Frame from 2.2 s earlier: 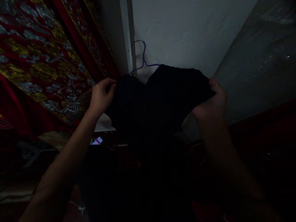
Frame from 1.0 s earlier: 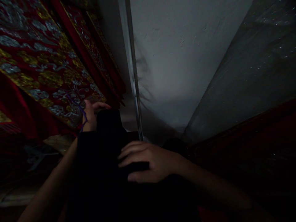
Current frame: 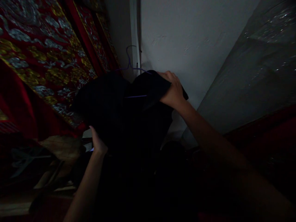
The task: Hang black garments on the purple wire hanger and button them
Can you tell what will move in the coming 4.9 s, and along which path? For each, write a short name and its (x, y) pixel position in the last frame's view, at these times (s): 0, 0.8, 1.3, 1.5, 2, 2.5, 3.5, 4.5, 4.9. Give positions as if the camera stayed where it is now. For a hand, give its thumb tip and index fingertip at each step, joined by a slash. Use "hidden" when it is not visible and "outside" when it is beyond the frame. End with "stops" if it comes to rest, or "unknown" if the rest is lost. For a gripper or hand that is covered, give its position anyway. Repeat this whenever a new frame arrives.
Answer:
black short-sleeved garment: (132, 133) (134, 140) (134, 141) (132, 139) (133, 141) (132, 140) (143, 138) stops
purple wire hanger: (133, 79) (141, 92) stops
left hand: (102, 121)/(111, 116) (129, 149)/(129, 147) (137, 159)/(136, 162) (123, 152)/(123, 150) (132, 170)/(130, 166) (118, 154)/(114, 152) (149, 149)/(149, 153) (137, 100)/(138, 104) (138, 103)/(140, 104)
right hand: (153, 85)/(155, 79) (143, 138)/(141, 141) (143, 139)/(143, 149) (142, 140)/(144, 151) (141, 140)/(139, 149) (144, 144)/(144, 147) (146, 106)/(146, 110) (141, 105)/(144, 112) (142, 104)/(143, 112)

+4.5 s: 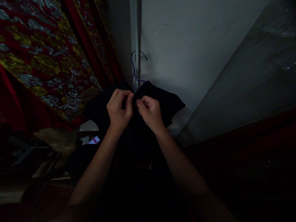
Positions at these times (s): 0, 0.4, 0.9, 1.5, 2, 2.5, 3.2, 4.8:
black short-sleeved garment: (136, 136) (134, 135) (133, 133) (135, 138) (133, 166) (139, 168) (148, 147) (146, 137)
left hand: (132, 94)/(133, 98) (133, 97)/(136, 98) (116, 85)/(118, 88) (108, 131)/(108, 132) (128, 136)/(129, 135) (130, 152)/(132, 152) (110, 128)/(110, 128) (99, 93)/(95, 83)
right hand: (137, 99)/(140, 107) (138, 99)/(139, 107) (136, 118)/(136, 121) (142, 139)/(142, 144) (127, 150)/(128, 137) (137, 132)/(141, 135) (156, 105)/(162, 112) (180, 100)/(180, 109)

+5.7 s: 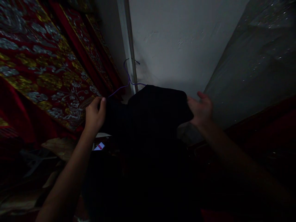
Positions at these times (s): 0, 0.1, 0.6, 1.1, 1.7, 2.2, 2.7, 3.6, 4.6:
black short-sleeved garment: (150, 136) (151, 129) (128, 165) (130, 148) (137, 142) (132, 142) (130, 142) (131, 141) (140, 140)
purple wire hanger: (131, 93) (126, 87) (116, 137) (146, 102) (137, 94) stops
left hand: (105, 100)/(107, 101) (106, 96)/(106, 98) (126, 107)/(133, 109) (114, 119)/(121, 121) (125, 143)/(120, 140) (134, 158)/(128, 151) (128, 154)/(121, 147) (135, 168)/(129, 153) (142, 157)/(146, 156)

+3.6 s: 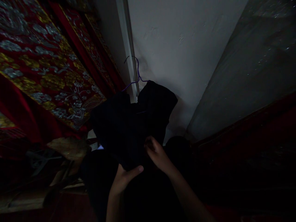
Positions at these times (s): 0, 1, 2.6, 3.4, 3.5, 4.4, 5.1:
black short-sleeved garment: (134, 139) (143, 137) (139, 132) (146, 165) (146, 165) (145, 152) (151, 144)
purple wire hanger: (139, 92) (139, 92) (139, 92) (139, 92) (139, 92) (139, 92) (148, 92)
left hand: (139, 165)/(132, 151) (146, 155)/(150, 154) (87, 101)/(93, 99) (139, 135)/(140, 136) (140, 135)/(141, 136) (138, 161)/(141, 153) (119, 108)/(121, 106)
right hand: (144, 145)/(144, 145) (146, 144)/(146, 150) (145, 122)/(148, 126) (139, 155)/(138, 141) (139, 150)/(135, 143) (150, 104)/(145, 102) (162, 106)/(163, 111)

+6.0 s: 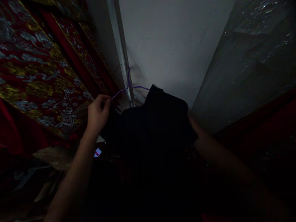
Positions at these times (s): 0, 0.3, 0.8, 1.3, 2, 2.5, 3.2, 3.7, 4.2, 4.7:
black short-sleeved garment: (150, 142) (145, 141) (148, 139) (142, 153) (122, 170) (126, 139) (138, 142) (139, 144) (137, 144) (139, 143)
purple wire hanger: (130, 97) (130, 97) (130, 94) (109, 112) (105, 138) (112, 97) (128, 100) stops
left hand: (109, 100)/(110, 98) (104, 101)/(110, 95) (115, 95)/(115, 90) (105, 103)/(117, 105) (99, 131)/(98, 135) (89, 119)/(89, 113) (136, 146)/(137, 147) (144, 154)/(146, 150) (146, 152)/(141, 148) (139, 132)/(128, 131)

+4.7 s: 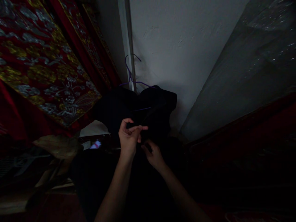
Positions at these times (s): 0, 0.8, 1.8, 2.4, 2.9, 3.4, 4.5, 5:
black short-sleeved garment: (141, 136) (140, 137) (155, 138) (139, 146) (135, 166) (136, 166) (133, 146) (136, 146)
purple wire hanger: (133, 91) (133, 91) (134, 90) (139, 95) (130, 91) (130, 91) (130, 91) (135, 93)
left hand: (143, 125)/(131, 123) (139, 104)/(131, 102) (145, 106)/(138, 96) (109, 105)/(111, 106) (127, 138)/(126, 134) (128, 136)/(136, 134) (115, 145)/(113, 146) (106, 123)/(106, 120)
right hand: (142, 145)/(142, 146) (144, 107)/(140, 102) (197, 117)/(200, 116) (167, 126)/(167, 129) (134, 139)/(131, 144) (128, 149)/(128, 151) (135, 105)/(131, 106) (146, 107)/(142, 109)

